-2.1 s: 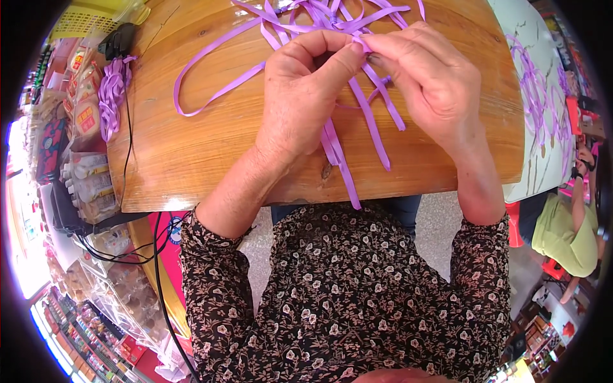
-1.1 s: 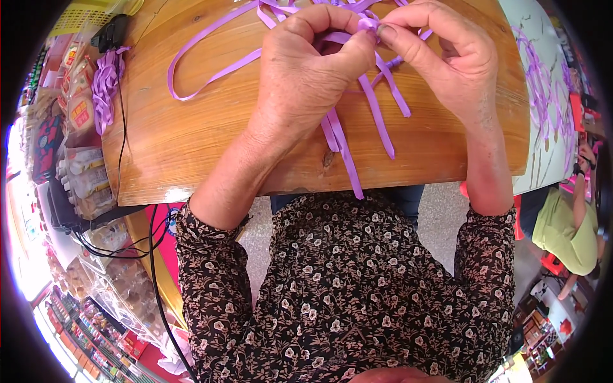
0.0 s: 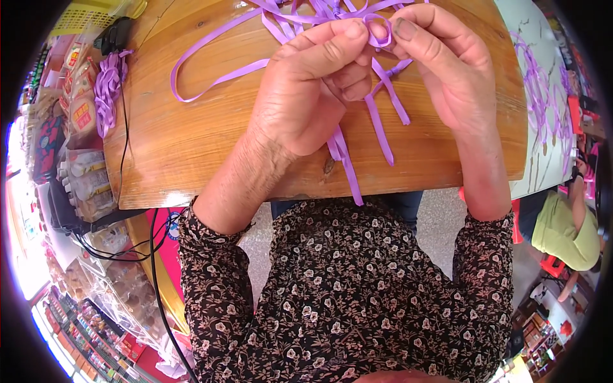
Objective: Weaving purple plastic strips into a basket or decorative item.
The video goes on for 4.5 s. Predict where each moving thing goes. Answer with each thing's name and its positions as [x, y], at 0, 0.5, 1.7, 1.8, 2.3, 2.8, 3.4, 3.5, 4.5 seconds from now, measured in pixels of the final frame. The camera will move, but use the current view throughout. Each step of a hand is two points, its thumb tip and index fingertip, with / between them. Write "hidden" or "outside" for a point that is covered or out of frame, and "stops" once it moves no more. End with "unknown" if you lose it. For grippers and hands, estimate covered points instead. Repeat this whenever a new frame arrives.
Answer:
purple ribbon strip: [377, 31] [368, 26] [366, 35] [367, 34] [359, 32] [363, 35] [376, 34] [380, 34] [382, 29]
left hand: [360, 29]/[378, 33] [345, 12]/[359, 16] [359, 32]/[362, 31] [361, 34]/[363, 33] [358, 32]/[356, 33] [359, 33]/[366, 34] [378, 40]/[380, 36] [382, 39]/[383, 36] [360, 28]/[373, 25]
right hand: [418, 41]/[409, 35] [378, 62]/[372, 44] [392, 46]/[390, 32] [391, 45]/[388, 31] [389, 53]/[385, 32] [391, 35]/[390, 23] [396, 28]/[391, 28] [406, 32]/[398, 30] [424, 53]/[428, 37]

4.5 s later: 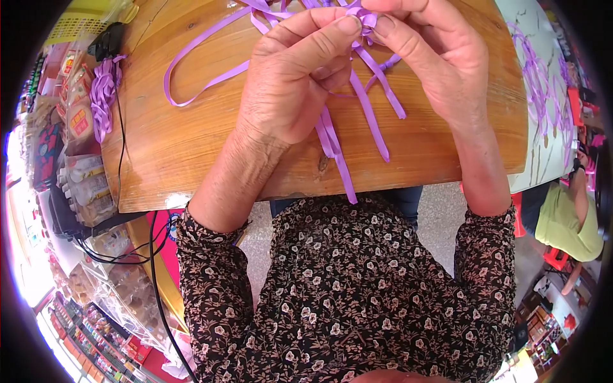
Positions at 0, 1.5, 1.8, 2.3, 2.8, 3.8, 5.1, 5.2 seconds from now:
purple ribbon strip: [365, 21] [366, 22] [372, 34] [371, 33] [372, 30] [363, 33] [346, 13] [348, 14]
left hand: [343, 21]/[357, 18] [354, 21]/[364, 35] [358, 28]/[370, 40] [363, 24]/[370, 44] [358, 22]/[365, 44] [347, 24]/[349, 33] [314, 1]/[330, 32] [317, 3]/[333, 33]
right hand: [409, 43]/[411, 24] [389, 24]/outside [381, 50]/[377, 9] [395, 46]/[391, 26] [392, 46]/[386, 6] [403, 38]/[399, 21] [388, 34]/[385, 12] [389, 32]/[387, 13]

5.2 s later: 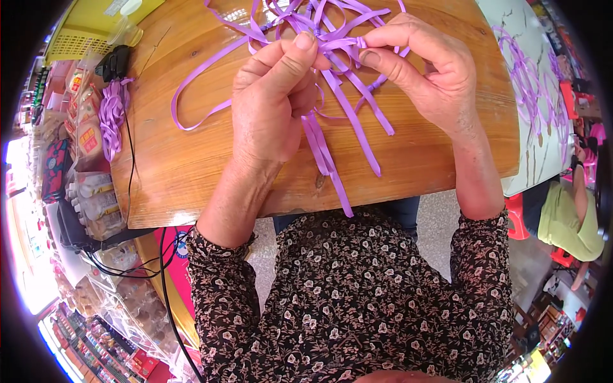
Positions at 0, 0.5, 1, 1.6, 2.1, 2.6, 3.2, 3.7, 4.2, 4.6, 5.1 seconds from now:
purple ribbon strip: [332, 44] [350, 49] [347, 55] [355, 63] [353, 63] [350, 55] [351, 61] [348, 63] [347, 56] [358, 58] [357, 56]
left hand: [305, 36]/[320, 63] [351, 67]/[341, 34] [348, 68]/[345, 44] [349, 76]/[349, 51] [347, 76]/[348, 52] [356, 62]/[352, 50] [345, 69]/[344, 53] [333, 64]/[336, 53] [335, 54]/[340, 46] [346, 59]/[348, 51] [341, 61]/[345, 54]
right hand: [371, 56]/[367, 40] [378, 54]/[376, 43] [372, 58]/[367, 41] [380, 61]/[383, 48] [382, 67]/[381, 53] [377, 59]/[380, 47] [364, 71]/[365, 57] [375, 65]/[372, 63] [371, 63]/[360, 33] [376, 56]/[372, 43] [375, 53]/[373, 34]

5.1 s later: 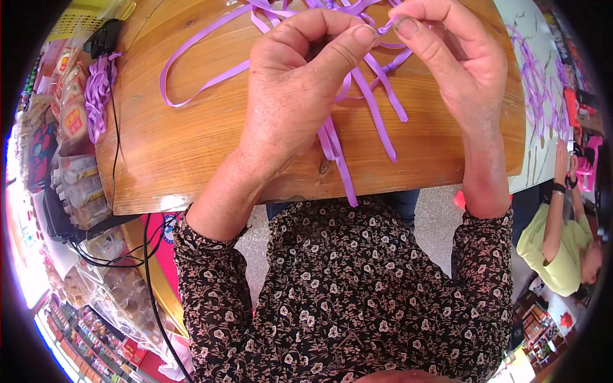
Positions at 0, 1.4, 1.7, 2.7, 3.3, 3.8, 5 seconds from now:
purple ribbon strip: [381, 30] [224, 130] [270, 67] [291, 48] [289, 16] [278, 44] [282, 68]
right hand: [404, 30]/[403, 9] [406, 91]/[389, 59] [303, 216]/[272, 180] [430, 39]/[415, 22] [426, 45]/[409, 29] [438, 53]/[429, 39] [408, 54]/[401, 24]

